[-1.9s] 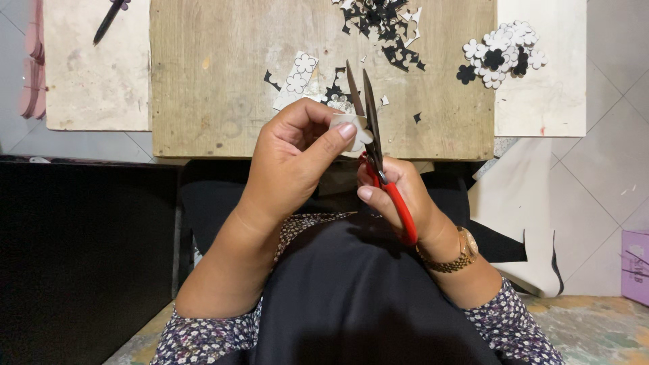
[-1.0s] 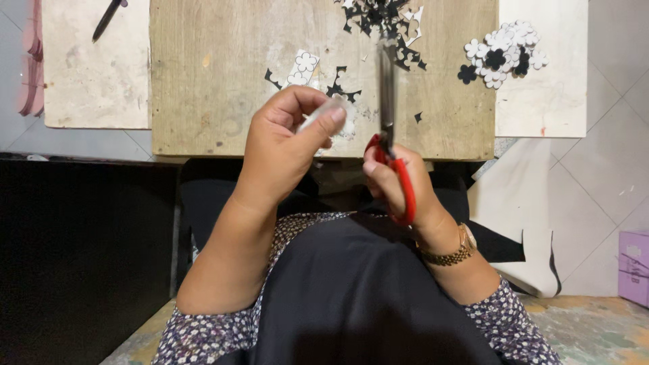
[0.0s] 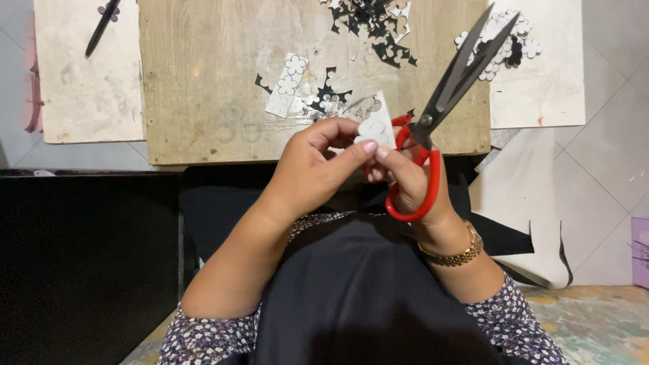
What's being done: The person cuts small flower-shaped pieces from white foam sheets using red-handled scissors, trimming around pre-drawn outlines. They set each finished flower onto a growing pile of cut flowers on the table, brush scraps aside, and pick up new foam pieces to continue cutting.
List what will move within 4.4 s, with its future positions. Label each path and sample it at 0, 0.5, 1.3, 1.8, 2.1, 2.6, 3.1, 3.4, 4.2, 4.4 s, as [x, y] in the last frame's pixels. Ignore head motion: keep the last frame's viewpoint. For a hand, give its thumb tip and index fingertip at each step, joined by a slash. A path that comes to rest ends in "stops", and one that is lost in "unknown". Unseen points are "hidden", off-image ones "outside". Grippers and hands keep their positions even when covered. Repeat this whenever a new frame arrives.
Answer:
red-handled scissors: [424, 127] [363, 155] [370, 149] [371, 150] [369, 149] [367, 152] [364, 158] [363, 160] [365, 162] [366, 164]
white foam piece with flower outline: [375, 129] [341, 93] [361, 106] [365, 105] [359, 103] [354, 106] [348, 107] [345, 108] stops
left hand: [368, 147]/[368, 139] [330, 113]/[328, 102] [356, 125]/[342, 126] [361, 124]/[348, 128] [358, 123]/[345, 125] [350, 123]/[336, 124] [341, 124]/[331, 120] [336, 125]/[329, 116] [339, 128]/[330, 123] [336, 128]/[328, 126]
right hand: [383, 148]/[372, 145] [340, 192]/[336, 167] [347, 177]/[337, 147] [350, 168]/[338, 142] [351, 171]/[339, 154] [348, 176]/[344, 174] [345, 184]/[350, 184] [346, 187]/[351, 188] [350, 189]/[354, 189] [350, 191]/[355, 191]

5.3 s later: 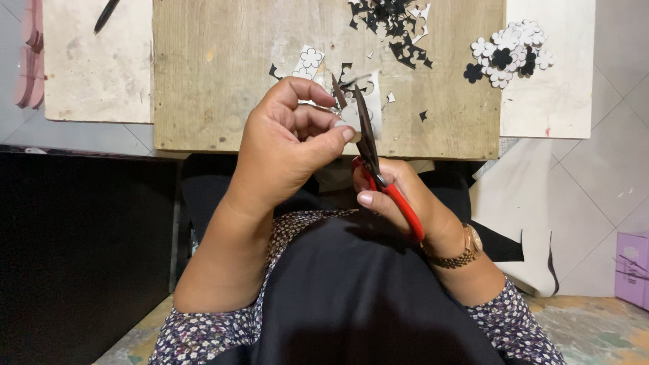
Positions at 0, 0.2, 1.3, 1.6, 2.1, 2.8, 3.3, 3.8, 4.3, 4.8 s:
red-handled scissors: [372, 167] [371, 167] [388, 163] [391, 157] stops
white foam piece with flower outline: [354, 122] [353, 122] [373, 123] [376, 115] [374, 121] [382, 128] [385, 131] [386, 133] [385, 130] [380, 128]
left hand: [346, 131]/[330, 101] [344, 134]/[324, 102] [371, 135]/[363, 134] [373, 127]/[370, 85] [367, 134]/[363, 119] [373, 133]/[370, 119] [373, 133]/[365, 129] [380, 138]/[369, 136] [376, 136]/[367, 134] [373, 131]/[363, 124]
right hand: [359, 199]/[368, 195] [358, 198]/[368, 197] [371, 198]/[369, 189] [377, 194]/[370, 183] [373, 193]/[362, 177] [379, 189]/[364, 176] [379, 195]/[366, 177] [376, 189]/[368, 177] [375, 182]/[370, 178] [374, 183]/[374, 184]

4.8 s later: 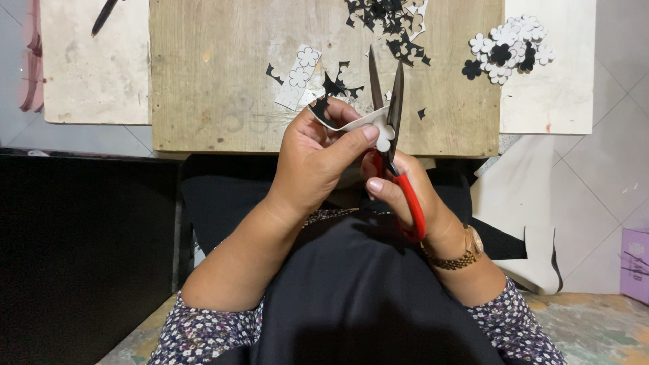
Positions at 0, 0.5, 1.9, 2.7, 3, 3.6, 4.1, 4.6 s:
red-handled scissors: [388, 156] [385, 156] [383, 156] [381, 154] [382, 156] [380, 157] [371, 161] [373, 159]
white foam piece with flower outline: [376, 128] [365, 125] [357, 115] [359, 102] [360, 105] [356, 105] [349, 109] [350, 114]
left hand: [369, 131]/[360, 124] [359, 126]/[347, 110] [357, 120]/[343, 97] [360, 116]/[359, 122] [360, 120]/[360, 122] [352, 119]/[351, 109] [350, 126]/[333, 69] [354, 128]/[330, 87]
right hand: [371, 183]/[371, 183] [370, 184]/[374, 187] [367, 182]/[371, 181] [363, 180]/[368, 182] [363, 181]/[367, 182] [364, 183]/[369, 184] [359, 192]/[361, 193] [359, 189]/[359, 187]

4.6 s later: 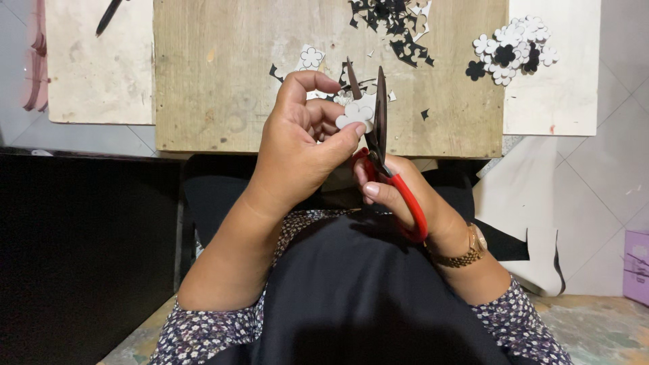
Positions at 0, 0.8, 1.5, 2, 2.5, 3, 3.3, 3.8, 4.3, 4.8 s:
white foam piece with flower outline: [356, 114] [353, 115] [360, 115] [356, 116] [355, 115] [358, 122] [356, 115] [344, 101] [346, 91] [362, 126]
left hand: [360, 128]/[335, 87] [351, 129]/[329, 104] [359, 132]/[353, 130] [356, 132]/[349, 131] [354, 129]/[349, 130] [356, 135]/[349, 136] [350, 122]/[343, 127] [337, 115]/[320, 89] [339, 105]/[328, 90] [350, 128]/[340, 120]

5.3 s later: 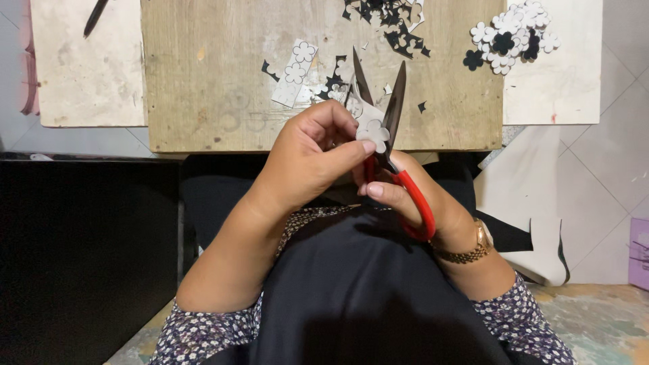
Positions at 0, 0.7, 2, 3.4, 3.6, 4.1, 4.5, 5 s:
red-handled scissors: [383, 155] [385, 155] [384, 154] [378, 154] [377, 154] [376, 156] [373, 155] [358, 162]
white foam piece with flower outline: [371, 129] [371, 123] [370, 120] [354, 120] [352, 120] [351, 120] [345, 114] [321, 101]
left hand: [369, 143]/[355, 139] [368, 132]/[360, 137] [365, 127]/[359, 128] [347, 121]/[344, 122] [348, 121]/[345, 120] [346, 122]/[341, 123] [340, 113]/[337, 109] [321, 105]/[315, 95]
right hand: [370, 189]/[361, 175] [368, 185]/[362, 173] [368, 180]/[369, 181] [364, 186]/[368, 185] [363, 185]/[368, 184] [363, 185]/[369, 185] [359, 183]/[363, 184] [353, 191]/[344, 198]

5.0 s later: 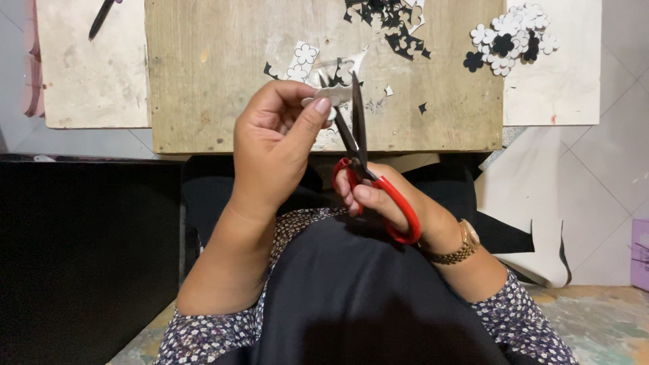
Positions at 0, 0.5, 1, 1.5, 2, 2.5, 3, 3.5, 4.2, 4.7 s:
red-handled scissors: [360, 162] [371, 159] [375, 152] [374, 156] [380, 151] [378, 152] [377, 153] [374, 158] stops
white foam piece with flower outline: [323, 101] [350, 123] [355, 120] [348, 120] [358, 109] [357, 113] [353, 109] [351, 117] stops
left hand: [323, 105]/[318, 96] [348, 124]/[340, 114] [352, 124]/[344, 116] [347, 124]/[340, 108] [363, 122]/[365, 126] [360, 125]/[360, 129] [353, 121]/[353, 122] [353, 126]/[345, 131] [351, 124]/[346, 130] [348, 121]/[346, 126]
right hand: [355, 191]/[346, 198] [364, 183]/[341, 162] [370, 175]/[348, 163] [370, 182]/[362, 183] [375, 175]/[365, 181] [374, 176]/[362, 182] [373, 177]/[366, 184] [371, 185]/[361, 187] [372, 191]/[362, 192] [376, 190]/[369, 193]

